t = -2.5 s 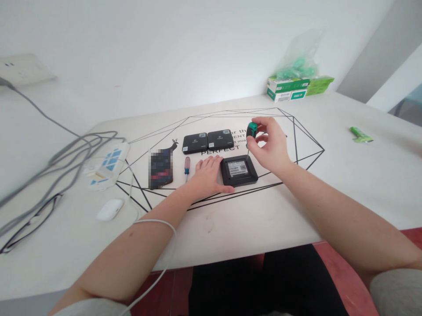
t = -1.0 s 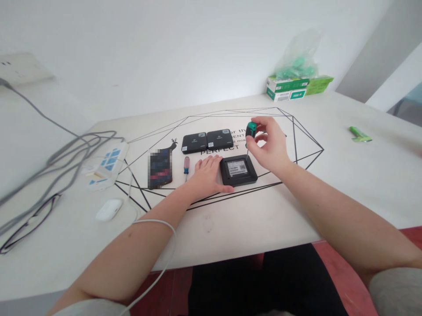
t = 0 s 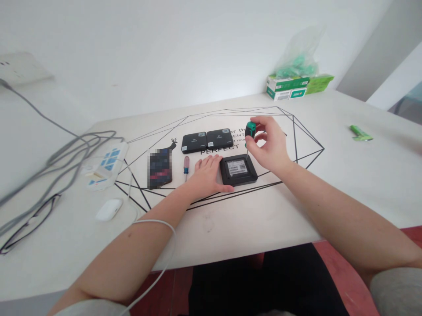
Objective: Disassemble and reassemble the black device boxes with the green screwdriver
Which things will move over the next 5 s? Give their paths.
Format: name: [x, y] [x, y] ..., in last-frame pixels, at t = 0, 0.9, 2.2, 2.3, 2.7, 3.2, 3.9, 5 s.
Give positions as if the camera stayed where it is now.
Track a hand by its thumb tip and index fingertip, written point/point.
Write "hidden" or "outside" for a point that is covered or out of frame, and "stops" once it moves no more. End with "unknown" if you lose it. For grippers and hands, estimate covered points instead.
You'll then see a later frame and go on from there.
right hand: [248, 139]/[249, 122] [248, 140]/[249, 121] [240, 143]/[243, 123] [240, 143]/[245, 122] [241, 142]/[244, 122] [245, 140]/[245, 122] [242, 142]/[245, 122] [249, 141]/[248, 120]

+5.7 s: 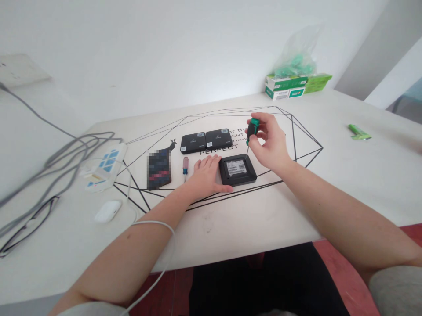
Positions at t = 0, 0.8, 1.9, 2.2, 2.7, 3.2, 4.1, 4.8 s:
left hand: [234, 189]/[221, 157] [234, 189]/[221, 157] [235, 189]/[223, 157] [234, 189]/[222, 157] [234, 189]/[221, 157] [234, 189]/[222, 157] [233, 189]/[222, 157] [221, 167]/[220, 157]
right hand: [250, 138]/[250, 116] [248, 142]/[245, 121] [247, 142]/[245, 122] [246, 142]/[245, 121] [246, 141]/[245, 121] [247, 142]/[244, 122] stops

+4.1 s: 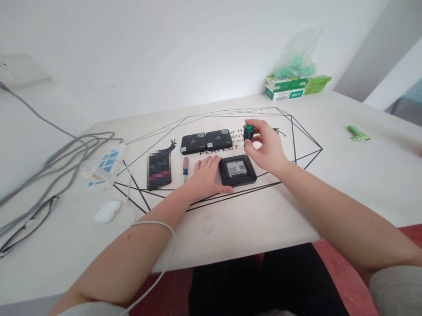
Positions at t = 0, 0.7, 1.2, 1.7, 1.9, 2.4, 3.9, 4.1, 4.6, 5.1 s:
green and black screwdriver: [248, 137] [247, 138] [246, 143] [247, 143] [245, 146] [242, 147] [235, 146] [235, 145] [235, 145] [246, 139]
black device box with white label: [237, 170] [238, 166] [239, 167] [240, 166] [236, 165] [237, 165] [244, 175] [244, 176] [244, 175] [251, 176]
left hand: [233, 190]/[222, 158] [221, 168]/[220, 157] [235, 186]/[229, 163] [237, 186]/[228, 163] [225, 180]/[226, 161] [235, 184]/[233, 164] [235, 186]/[238, 178] [247, 200]/[254, 185] [244, 192]/[247, 193] [239, 193]/[247, 186]
right hand: [247, 143]/[243, 123] [248, 146]/[241, 125] [248, 150]/[238, 132] [248, 151]/[240, 133] [246, 151]/[241, 133] [241, 153]/[236, 135] [237, 151]/[229, 132] [237, 150]/[230, 131] [237, 150]/[229, 131] [247, 145]/[240, 125]

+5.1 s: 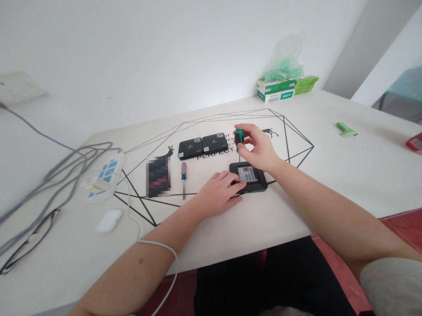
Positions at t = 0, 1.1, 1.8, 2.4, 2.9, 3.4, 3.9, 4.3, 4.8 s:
black device box with white label: [248, 176] [238, 179] stops
left hand: [237, 193]/[244, 187] [234, 199]/[233, 168] [234, 198]/[230, 167] [234, 199]/[229, 168] [235, 199]/[229, 167] [235, 199]/[229, 167] [226, 175]/[225, 171] [207, 166]/[208, 168] [234, 188]/[225, 167]
right hand: [241, 147]/[233, 129] [245, 145]/[240, 126] [240, 149]/[235, 134] [238, 146]/[234, 133] [241, 148]/[237, 130] [243, 144]/[242, 126] [241, 142]/[246, 123] [239, 142]/[246, 125] [232, 146]/[234, 129]

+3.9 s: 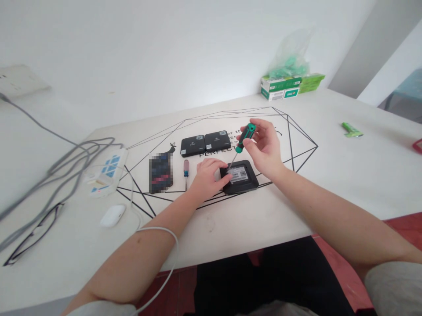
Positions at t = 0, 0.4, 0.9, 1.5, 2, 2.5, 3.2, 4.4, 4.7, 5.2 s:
green and black screwdriver: [243, 140] [244, 138] [236, 141] [229, 145] stops
left hand: [229, 173]/[228, 169] [209, 163]/[210, 166] [236, 186]/[227, 165] [244, 200]/[233, 166] [242, 198]/[234, 167] [242, 198]/[232, 165] [242, 198]/[233, 165] [241, 198]/[233, 169] stops
right hand: [246, 140]/[251, 121] [243, 140]/[251, 123] [236, 144]/[239, 126] [228, 149]/[224, 132] [225, 150]/[223, 135] [232, 143]/[223, 134] [224, 147]/[221, 136] [223, 150]/[225, 133] [232, 149]/[225, 130] [230, 147]/[225, 129]

